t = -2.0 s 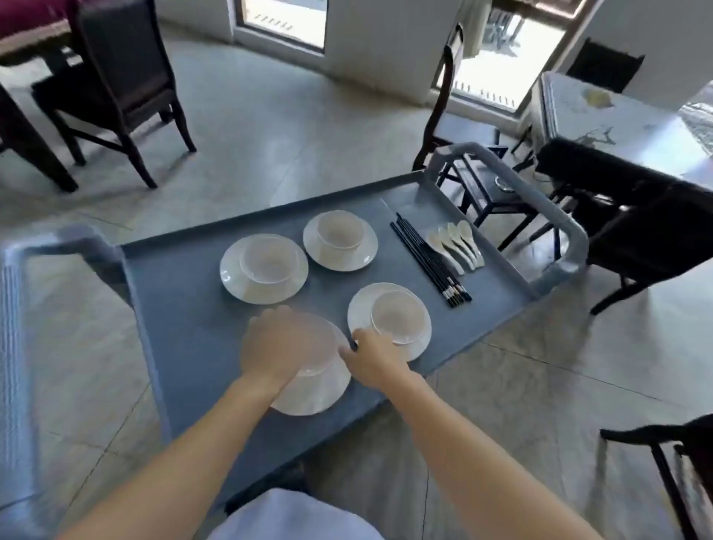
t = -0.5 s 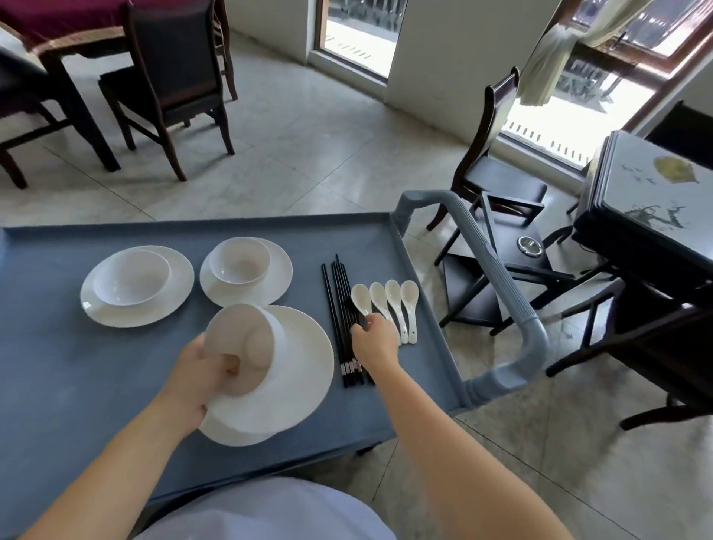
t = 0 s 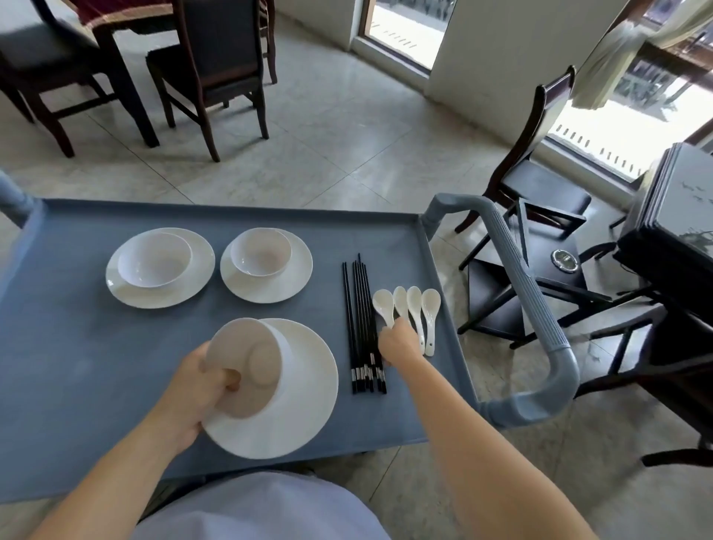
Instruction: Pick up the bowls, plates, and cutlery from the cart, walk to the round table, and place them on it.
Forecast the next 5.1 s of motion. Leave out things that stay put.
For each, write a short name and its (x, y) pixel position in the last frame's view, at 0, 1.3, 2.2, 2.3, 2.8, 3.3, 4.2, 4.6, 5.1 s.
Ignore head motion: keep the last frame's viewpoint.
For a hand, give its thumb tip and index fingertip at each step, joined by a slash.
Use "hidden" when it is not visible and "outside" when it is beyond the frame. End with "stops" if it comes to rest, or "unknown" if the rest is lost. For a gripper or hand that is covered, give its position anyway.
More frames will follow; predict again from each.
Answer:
white bowl: (247, 366) (201, 346) outside outside outside outside hidden outside outside
white plate: (274, 391) (229, 381) outside outside outside outside outside outside outside
white ceramic spoon: (385, 308) (355, 304) outside outside outside hidden hidden hidden hidden
pair of black chopsticks: hidden (353, 339) outside outside outside outside hidden hidden hidden
left hand: (235, 383)/(250, 355) (184, 365)/(204, 341) outside outside outside outside unknown
right hand: (389, 333)/(389, 334) (349, 323)/(355, 339) outside outside outside outside unknown

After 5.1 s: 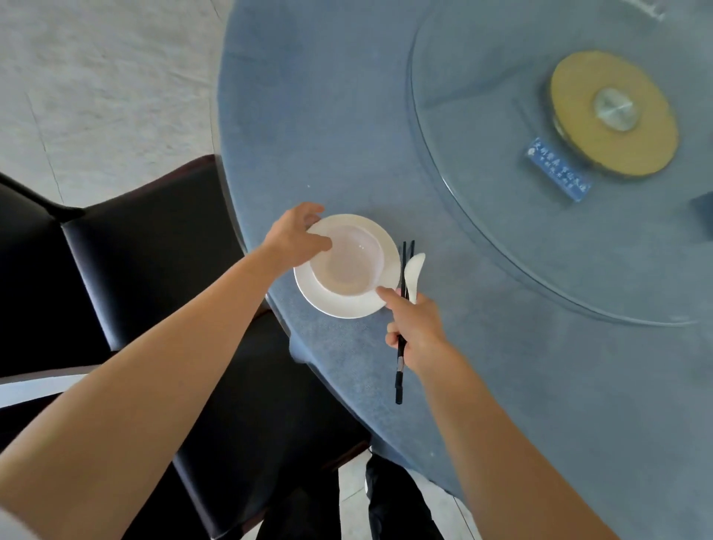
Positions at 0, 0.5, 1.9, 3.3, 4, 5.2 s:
white ceramic spoon: (413, 275) (440, 312) (485, 332) (446, 259) (468, 259) (340, 234)
pair of black chopsticks: (403, 322) (421, 360) (457, 332) (376, 285) (363, 292) (363, 292)
left hand: (328, 245)/(322, 212) (419, 302)/(436, 327) (388, 394)/(396, 402) (311, 328)/(315, 329) (253, 315)/(260, 324) (331, 278)/(341, 273)
right hand: (377, 290)/(392, 300) (420, 335)/(407, 349) (440, 330)/(430, 331) (408, 259)/(413, 262) (451, 270)/(439, 292) (326, 196)/(330, 200)

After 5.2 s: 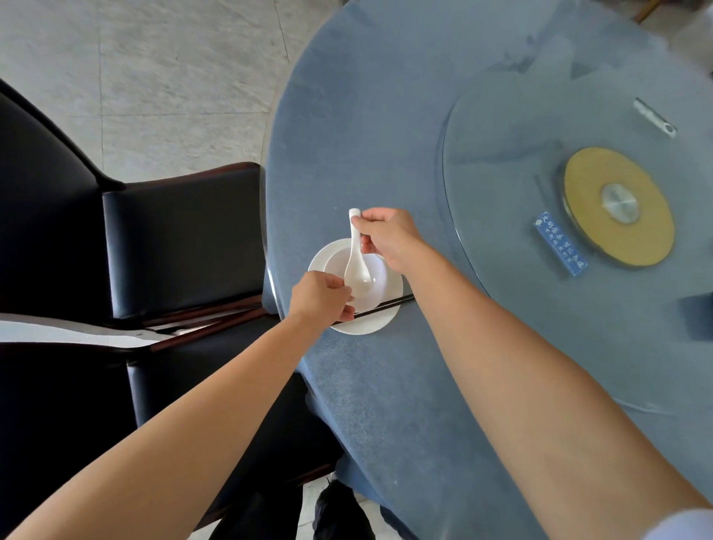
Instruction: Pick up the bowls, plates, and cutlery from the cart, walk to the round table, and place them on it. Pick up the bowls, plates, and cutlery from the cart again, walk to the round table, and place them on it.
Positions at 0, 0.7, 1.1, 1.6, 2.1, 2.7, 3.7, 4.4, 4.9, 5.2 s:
white ceramic spoon: (356, 255) (358, 266) (353, 270) (353, 270) hidden hidden hidden hidden hidden hidden
left hand: (340, 291)/(350, 288) (323, 281)/(319, 276) (320, 292)/(324, 285) outside/(451, 518) outside outside unknown
right hand: (352, 220)/(354, 224) (349, 234)/(354, 238) (387, 267)/(385, 264) outside outside outside unknown

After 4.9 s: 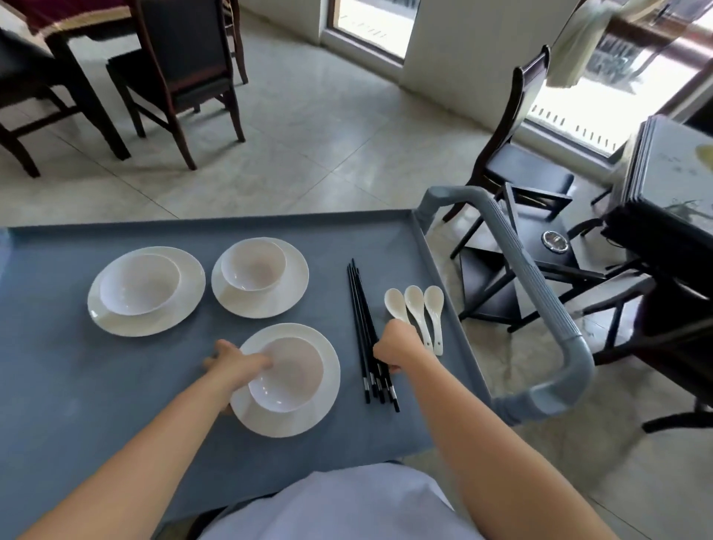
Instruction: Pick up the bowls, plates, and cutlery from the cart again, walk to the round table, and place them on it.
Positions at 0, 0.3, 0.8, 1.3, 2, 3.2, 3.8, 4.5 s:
white bowl: (285, 373) (284, 372) (283, 369) (286, 369) (292, 373) hidden hidden outside
white plate: (285, 381) (285, 380) (285, 379) (288, 379) (291, 383) hidden hidden outside
white ceramic spoon: (398, 308) (398, 308) (399, 309) (398, 283) (325, 331) hidden hidden outside
pair of black chopsticks: (377, 337) (369, 339) (426, 315) (412, 285) (343, 345) hidden hidden hidden
left hand: (269, 364)/(234, 351) (270, 363)/(227, 352) (271, 361)/(233, 356) (267, 364)/(247, 364) (262, 385)/(243, 371) unknown
right hand: (393, 350)/(389, 356) (391, 350)/(390, 348) (415, 334)/(419, 335) (383, 316)/(403, 325) (302, 368)/(331, 354) unknown

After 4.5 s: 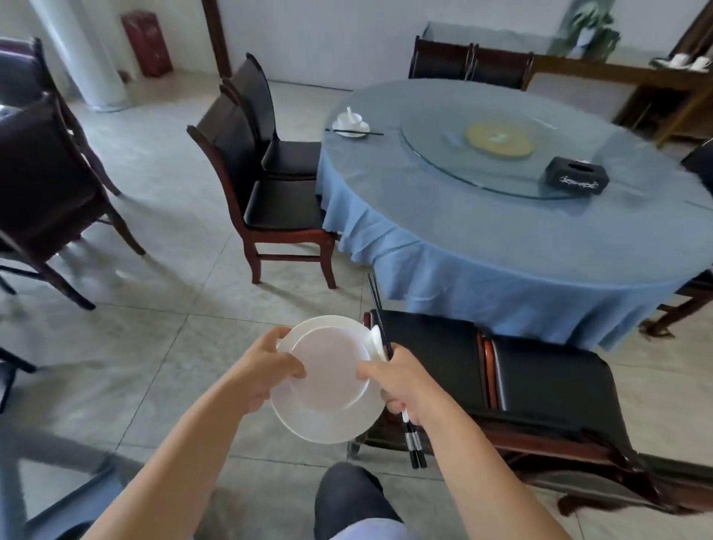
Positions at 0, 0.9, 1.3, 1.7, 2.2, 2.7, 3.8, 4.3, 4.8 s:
white bowl: (329, 367) (350, 217) (402, 220) (463, 223) (528, 230) (531, 238) (534, 233) stops
white plate: (329, 381) (346, 226) (392, 229) (454, 230) (523, 236) (528, 243) stops
white ceramic spoon: (378, 341) (384, 224) (428, 245) (492, 234) (557, 237) (556, 242) (521, 182) (516, 189) (516, 191)
pair of black chopsticks: (396, 367) (382, 232) (416, 245) (489, 235) (559, 231) (563, 233) (537, 197) (526, 201) (526, 204)
left hand: (305, 374)/(307, 337) (340, 213)/(347, 213) (396, 212)/(407, 213) (451, 219)/(455, 218) (515, 226)/(514, 228) (516, 236)/(507, 233) (540, 183)/(536, 181) (540, 188)/(534, 191) (540, 192)/(533, 197)
right hand: (360, 375)/(371, 354) (362, 228)/(372, 236) (405, 239)/(415, 252) (471, 236)/(478, 244) (540, 240)/(548, 244) (542, 244)/(554, 249) (537, 198)/(526, 203) (526, 197)/(510, 206) (526, 199)/(509, 210)

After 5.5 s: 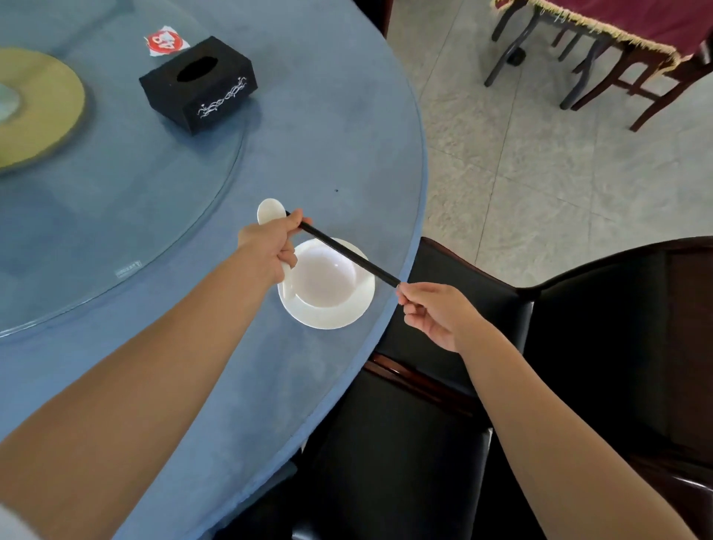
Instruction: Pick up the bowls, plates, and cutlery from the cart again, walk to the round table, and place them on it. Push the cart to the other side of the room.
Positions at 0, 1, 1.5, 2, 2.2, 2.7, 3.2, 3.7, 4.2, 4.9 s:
white ceramic spoon: (275, 232) (271, 245) (241, 256) (303, 276) (346, 291) (336, 259) (329, 264) (330, 262) (330, 262) hidden
pair of black chopsticks: (348, 253) (336, 256) (319, 249) (319, 249) (319, 249) (319, 249) (319, 249) (319, 249) (319, 249) hidden
left hand: (303, 218)/(292, 223) (294, 235)/(282, 237) (239, 228)/(250, 237) (291, 271)/(294, 273) (343, 325)/(345, 324) (295, 288)/(285, 286) (299, 291)/(289, 284) (309, 315)/(304, 307) (396, 524)/(375, 522) unknown
right hand: (399, 288)/(392, 297) (387, 279)/(385, 282) (429, 276)/(420, 278) (346, 282)/(341, 287) (346, 248)/(353, 256) (347, 231)/(351, 235) (341, 237)/(345, 243) (376, 277)/(370, 286) outside unknown

